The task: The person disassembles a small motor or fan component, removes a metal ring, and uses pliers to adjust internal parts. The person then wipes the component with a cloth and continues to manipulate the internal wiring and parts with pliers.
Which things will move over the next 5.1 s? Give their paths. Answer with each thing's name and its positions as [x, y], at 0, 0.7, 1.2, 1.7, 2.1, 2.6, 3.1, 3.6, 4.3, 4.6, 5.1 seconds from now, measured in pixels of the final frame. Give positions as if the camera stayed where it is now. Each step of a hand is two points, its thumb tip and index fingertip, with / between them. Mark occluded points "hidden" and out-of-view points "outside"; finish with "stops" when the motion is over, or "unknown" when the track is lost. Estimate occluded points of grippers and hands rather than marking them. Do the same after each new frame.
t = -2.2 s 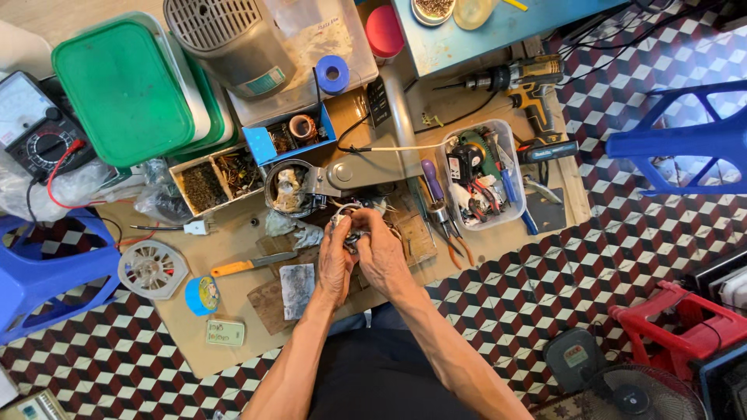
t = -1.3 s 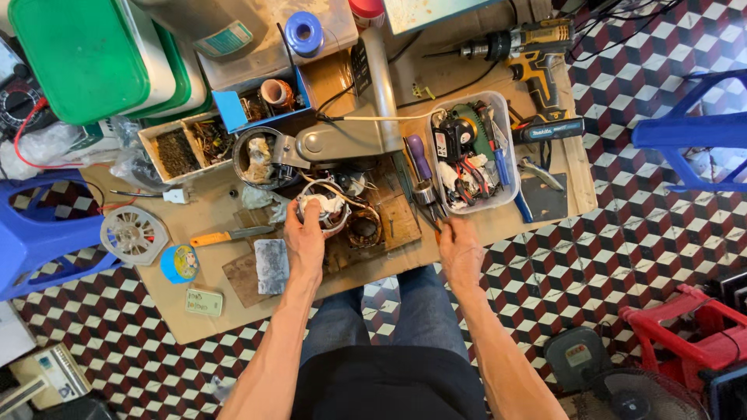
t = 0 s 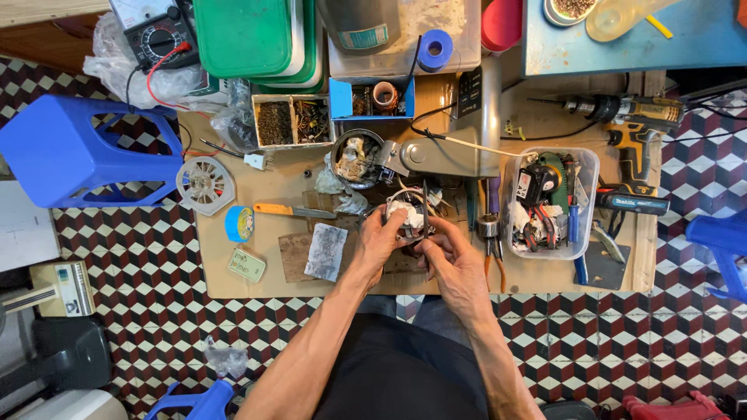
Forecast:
thin metal file: [425, 217] [402, 249] [404, 246] [404, 250] [407, 254] [408, 254] [409, 251] [408, 254] [411, 235] [409, 230] [406, 244]
left hand: [402, 211]/[404, 208] [396, 205]/[401, 202] [380, 188]/[405, 198] [380, 186]/[408, 198] [382, 192]/[409, 202] [382, 195]/[410, 202] [380, 193]/[410, 203] [381, 202]/[406, 202] [382, 206]/[409, 202] [380, 199]/[408, 200] [378, 192]/[406, 200]
right hand: [426, 245]/[426, 220] [403, 275]/[404, 249] [401, 275]/[407, 247] [401, 276]/[406, 249] [404, 282]/[407, 254] [403, 282]/[410, 254] [405, 283]/[412, 255] [404, 283]/[411, 255] [407, 270]/[414, 243] stops

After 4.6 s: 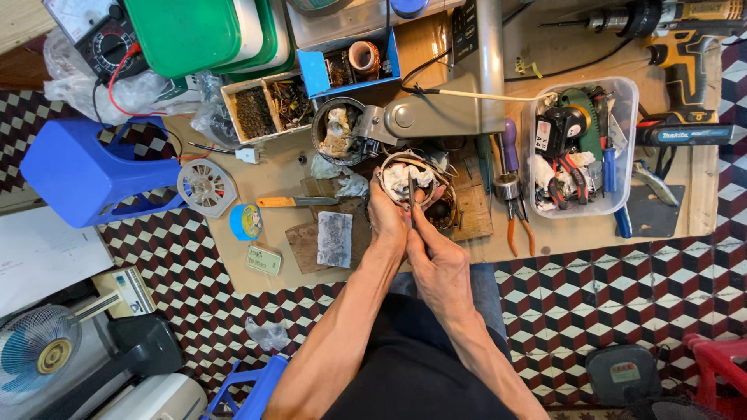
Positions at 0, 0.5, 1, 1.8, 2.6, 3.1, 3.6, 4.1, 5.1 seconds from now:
thin metal file: [412, 202] [410, 218] [401, 204] [390, 194] [397, 194] [402, 194] [398, 192] [390, 189] [387, 184]
left hand: [379, 171]/[409, 166] [375, 162]/[407, 167] [373, 158]/[408, 164] [377, 147]/[407, 158] stops
right hand: [412, 244]/[417, 211] [415, 246]/[414, 215] [416, 242]/[408, 208] [412, 225]/[396, 196] [417, 228]/[397, 198] [414, 220]/[410, 194] [416, 223]/[407, 194] [409, 218]/[398, 190] [405, 217]/[396, 191]

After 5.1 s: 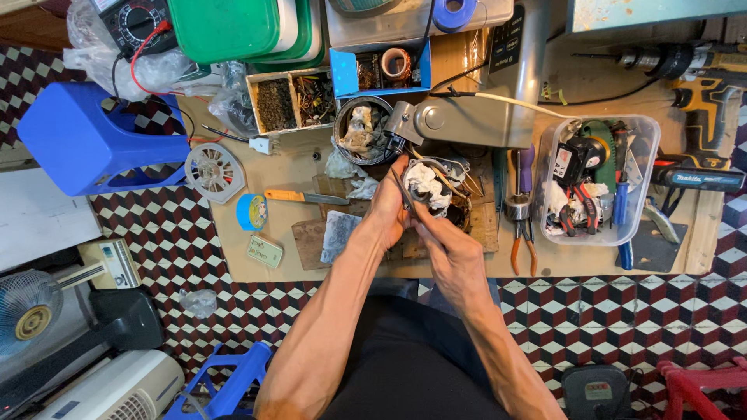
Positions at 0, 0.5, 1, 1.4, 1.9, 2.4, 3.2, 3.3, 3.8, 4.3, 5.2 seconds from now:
thin metal file: [407, 199] [417, 219] [412, 208] [418, 218] [424, 221] [430, 207] [436, 210] [434, 210] [431, 212] [420, 214] [464, 214]
left hand: [402, 156]/[427, 171] [399, 156]/[425, 170] [398, 155]/[427, 167] [398, 156]/[429, 166] [395, 157]/[434, 162] [395, 159]/[436, 162] [391, 159]/[437, 152] [391, 157]/[437, 150] [389, 158]/[431, 163] [390, 158]/[428, 159] [397, 161]/[426, 167]
right hand: [421, 234]/[415, 207] [421, 244]/[419, 214] [421, 242]/[422, 212] [420, 245]/[420, 216] [423, 250]/[428, 218] [425, 244]/[433, 220] [426, 234]/[434, 214] [426, 234]/[438, 212] [428, 244]/[435, 218] [432, 239]/[427, 209] [462, 241]/[466, 217]

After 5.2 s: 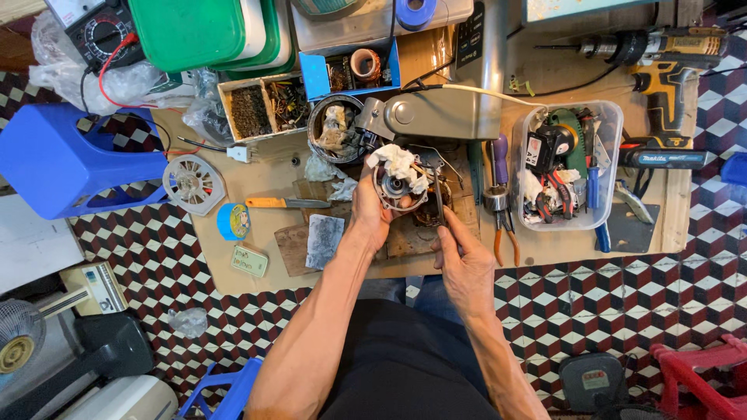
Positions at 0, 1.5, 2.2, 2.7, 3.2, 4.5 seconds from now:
thin metal file: [440, 205] [433, 211] [432, 217] [425, 211] [419, 206] [428, 204]
right hand: [441, 232]/[443, 208] [450, 239]/[444, 213] [447, 246]/[444, 220] [441, 244]/[433, 213] [437, 235]/[429, 206] [430, 233]/[433, 205]

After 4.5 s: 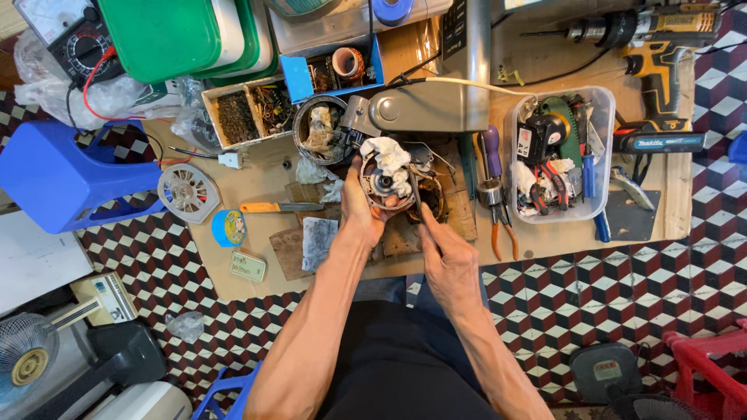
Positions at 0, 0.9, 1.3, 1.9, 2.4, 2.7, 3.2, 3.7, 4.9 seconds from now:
thin metal file: [418, 199] [424, 199] [427, 189] [430, 185] [430, 188] [430, 187] [425, 199] [429, 183] [433, 204]
left hand: [357, 154]/[385, 154] [359, 162]/[386, 162] [360, 165]/[385, 161] [357, 168]/[384, 164] [358, 172]/[379, 161] [356, 165]/[385, 160] [356, 166]/[389, 163] [357, 171]/[386, 166] [356, 163]/[382, 159]
right hand: [421, 229]/[423, 201] [423, 226]/[428, 200] [425, 229]/[432, 203] [421, 222]/[430, 199] [418, 216]/[431, 195] [419, 214]/[430, 195] [417, 211]/[430, 192] [423, 218]/[433, 197] [437, 235]/[441, 210]

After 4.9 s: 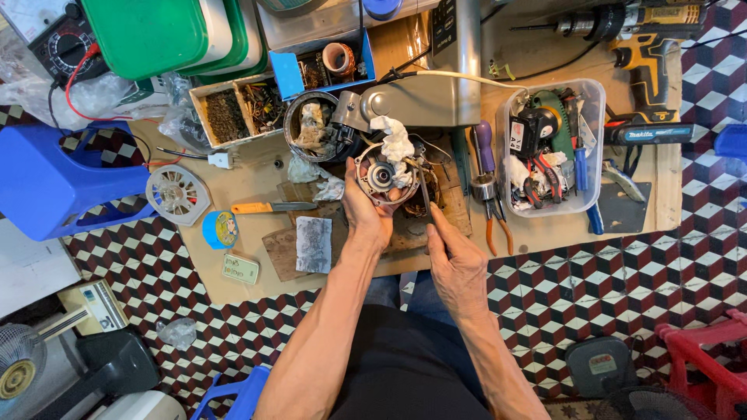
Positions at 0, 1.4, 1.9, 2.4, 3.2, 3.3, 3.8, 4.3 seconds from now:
thin metal file: [426, 198] [415, 204] [413, 190] [416, 200] [422, 182] [419, 196] [425, 175] [422, 185]
right hand: [431, 230]/[435, 205] [424, 243]/[423, 211] [418, 229]/[419, 200] [416, 231]/[419, 202] [412, 224]/[424, 200] [410, 223]/[423, 198] [412, 217]/[424, 193] [409, 222]/[422, 197]

